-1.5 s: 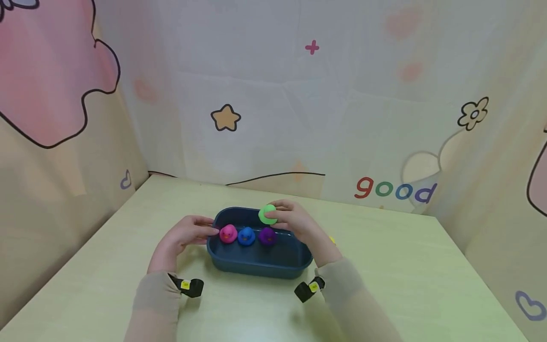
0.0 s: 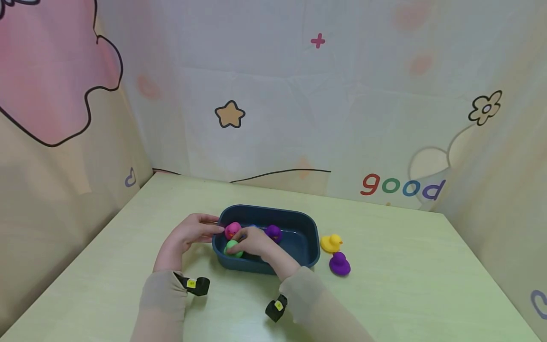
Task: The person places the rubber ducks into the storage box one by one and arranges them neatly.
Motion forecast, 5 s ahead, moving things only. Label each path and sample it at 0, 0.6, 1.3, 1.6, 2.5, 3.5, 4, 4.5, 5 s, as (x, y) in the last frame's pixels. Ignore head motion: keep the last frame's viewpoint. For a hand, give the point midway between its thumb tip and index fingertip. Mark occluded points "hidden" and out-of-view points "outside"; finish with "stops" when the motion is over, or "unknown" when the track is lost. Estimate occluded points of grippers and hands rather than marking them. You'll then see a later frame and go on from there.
yellow rubber duck: (332, 244) (332, 244) (332, 244) (332, 244) (332, 244) (332, 244) (334, 243) (350, 241) (357, 249)
right hand: (235, 242) (235, 245) (243, 234) (271, 228) (331, 222) (330, 234) (332, 233) (348, 233) (355, 242)

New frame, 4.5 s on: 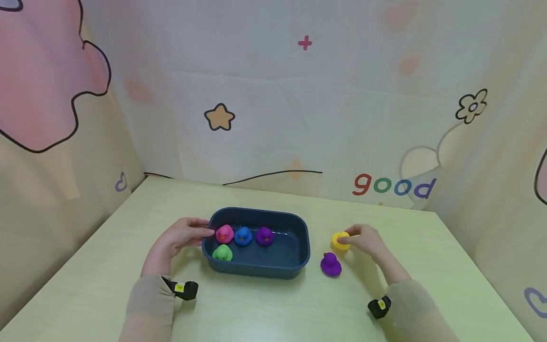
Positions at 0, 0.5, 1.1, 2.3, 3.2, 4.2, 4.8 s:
yellow rubber duck: (341, 241) (348, 249) (347, 251) (347, 251) (348, 251) (354, 241) (354, 241)
right hand: (340, 233) (347, 242) (346, 243) (346, 232) (344, 245) (349, 234) (349, 232)

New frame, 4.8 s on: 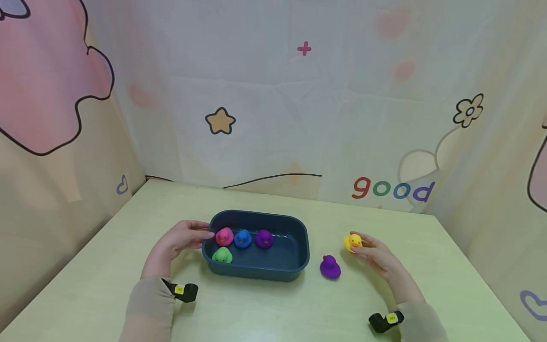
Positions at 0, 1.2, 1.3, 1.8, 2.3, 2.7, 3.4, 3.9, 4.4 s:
yellow rubber duck: (353, 243) (318, 218) (312, 216) (285, 214) (262, 222) (249, 234) (244, 248) (243, 254) (244, 256)
right hand: (348, 235) (317, 212) (311, 211) (287, 210) (264, 217) (252, 228) (247, 242) (245, 249) (249, 250)

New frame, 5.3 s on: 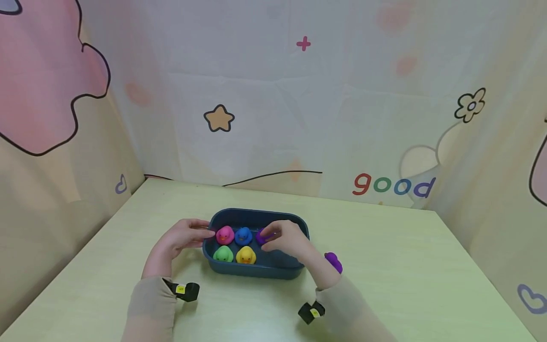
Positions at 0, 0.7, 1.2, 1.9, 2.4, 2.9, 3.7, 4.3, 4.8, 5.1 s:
purple rubber duck: (333, 263) (333, 263) (333, 263) (333, 263) (333, 265) (333, 265) (338, 256) (339, 253) (340, 257) (341, 258)
right hand: (266, 236) (317, 220) (333, 227) (331, 243) (329, 250) (328, 253) (335, 245) (335, 245) (338, 251) (338, 251)

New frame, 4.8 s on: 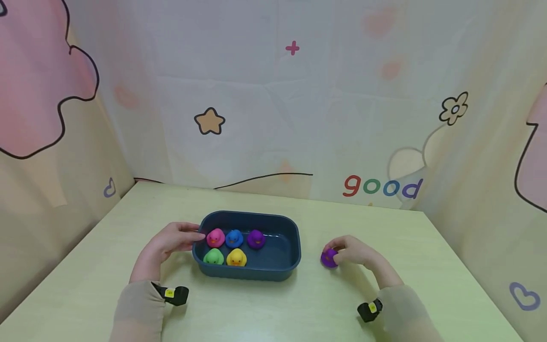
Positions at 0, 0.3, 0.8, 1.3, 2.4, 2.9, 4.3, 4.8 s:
purple rubber duck: (330, 257) (330, 258) (331, 258) (331, 258) (331, 257) (331, 255) (317, 223) (297, 217)
right hand: (328, 251) (328, 252) (330, 240) (332, 238) (327, 251) (327, 250) (314, 218) (296, 213)

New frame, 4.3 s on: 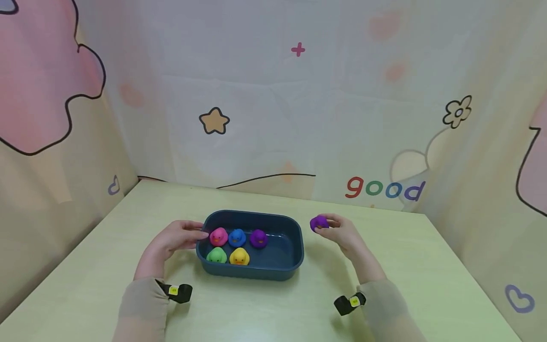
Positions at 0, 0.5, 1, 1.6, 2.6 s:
purple rubber duck: (320, 223) (300, 218) (281, 221) (267, 238) (262, 254)
right hand: (317, 219) (299, 213) (281, 217) (267, 234) (260, 250)

